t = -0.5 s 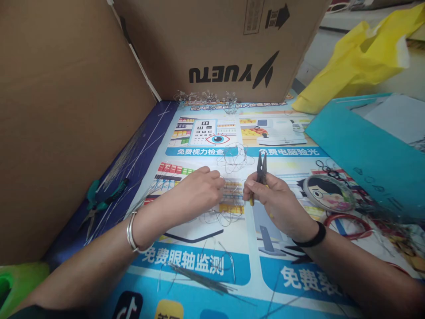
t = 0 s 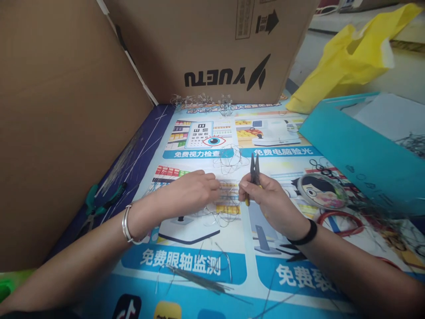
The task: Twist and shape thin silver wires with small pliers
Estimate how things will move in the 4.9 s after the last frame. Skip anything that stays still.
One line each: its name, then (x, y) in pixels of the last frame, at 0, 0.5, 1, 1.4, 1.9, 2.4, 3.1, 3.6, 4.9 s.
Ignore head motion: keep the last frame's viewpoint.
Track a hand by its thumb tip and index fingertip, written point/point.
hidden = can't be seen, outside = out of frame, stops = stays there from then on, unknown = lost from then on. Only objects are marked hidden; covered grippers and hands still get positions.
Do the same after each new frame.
small pliers with yellow handles: (254, 176) (253, 177) (248, 176) (245, 182) (244, 185) (243, 186) (241, 197) (236, 206) (232, 230)
thin silver wire framework: (224, 205) (226, 203) (227, 205) (226, 210) (224, 213) (224, 217) (224, 223) (224, 226) (216, 227)
left hand: (211, 198)/(209, 203) (207, 196)/(211, 197) (209, 192)/(212, 191) (216, 192)/(219, 179) (218, 194)/(221, 195) (218, 196)/(222, 203) (219, 194)/(216, 205) (217, 195)/(210, 207) (213, 195)/(208, 207)
right hand: (241, 181)/(244, 186) (239, 182)/(243, 186) (236, 184)/(239, 187) (234, 185)/(235, 189) (234, 188)/(233, 190) (233, 189)/(233, 190) (231, 196)/(228, 196) (236, 198)/(226, 202) (233, 218)/(228, 222)

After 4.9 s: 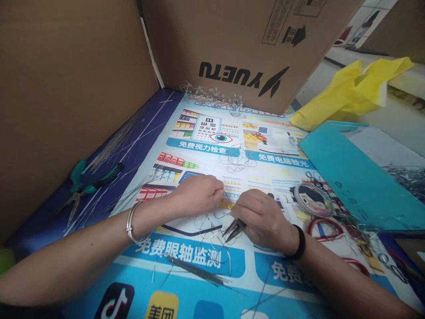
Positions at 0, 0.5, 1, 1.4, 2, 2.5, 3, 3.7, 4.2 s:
small pliers with yellow handles: (238, 226) (248, 199) (247, 197) (241, 211) (240, 206) (240, 200) (241, 201) stops
thin silver wire framework: (222, 222) (232, 222) stops
left hand: (221, 191)/(214, 201) (221, 194)/(228, 199) (228, 195)/(232, 201) (225, 191)/(226, 198) (224, 189)/(222, 195) (225, 190)/(223, 195) (227, 194)/(226, 200) (228, 199)/(225, 205) (225, 198)/(224, 207)
right hand: (240, 214)/(233, 218) (241, 199)/(238, 201) (236, 199)/(237, 202) (246, 207)/(243, 209) (249, 205)/(247, 209) (251, 200)/(248, 203) (250, 199)/(245, 202) (247, 202)/(245, 204) (248, 201)/(249, 207)

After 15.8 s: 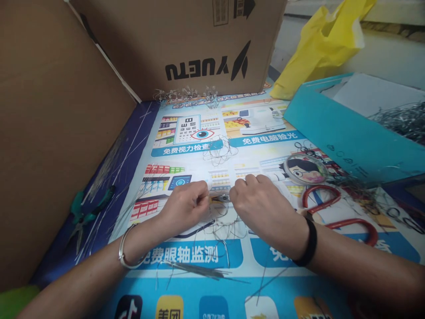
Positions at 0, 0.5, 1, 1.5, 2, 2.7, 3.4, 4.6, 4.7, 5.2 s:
small pliers with yellow handles: (227, 198) (229, 198) (233, 195) (231, 197) (233, 199) (232, 200) (225, 203) (251, 193) (251, 194) (252, 196)
right hand: (244, 196)/(240, 201) (243, 196)/(240, 200) (244, 191)/(244, 197) (242, 193)/(242, 198) (247, 193)/(247, 200) (242, 196)/(244, 200) (234, 195)/(235, 202) (265, 191)/(265, 196) (264, 191)/(264, 196) (266, 192)/(269, 198)

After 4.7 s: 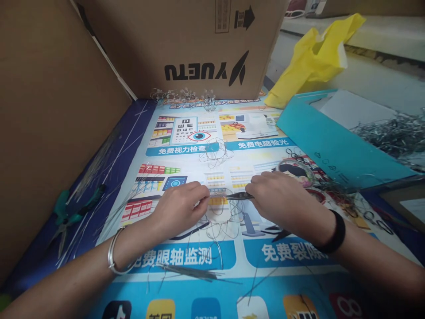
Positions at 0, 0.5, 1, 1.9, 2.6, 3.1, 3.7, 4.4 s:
small pliers with yellow handles: (245, 196) (246, 198) (246, 196) (244, 197) (241, 200) (237, 203) (236, 204) (234, 205)
thin silver wire framework: (219, 219) (221, 218) (220, 219) (216, 221) (217, 222) (216, 226) stops
left hand: (205, 199)/(205, 202) (207, 200)/(206, 203) (204, 195)/(204, 199) (207, 198)/(210, 201) (207, 195)/(209, 198) (212, 200)/(213, 203) (213, 199)/(216, 198) (207, 201)/(215, 201)
right hand: (257, 194)/(257, 199) (260, 194)/(262, 201) (261, 192)/(263, 200) (261, 194)/(262, 202) (256, 195)/(258, 204) (254, 199)/(255, 209) (254, 199)/(254, 208) (250, 204)/(248, 209)

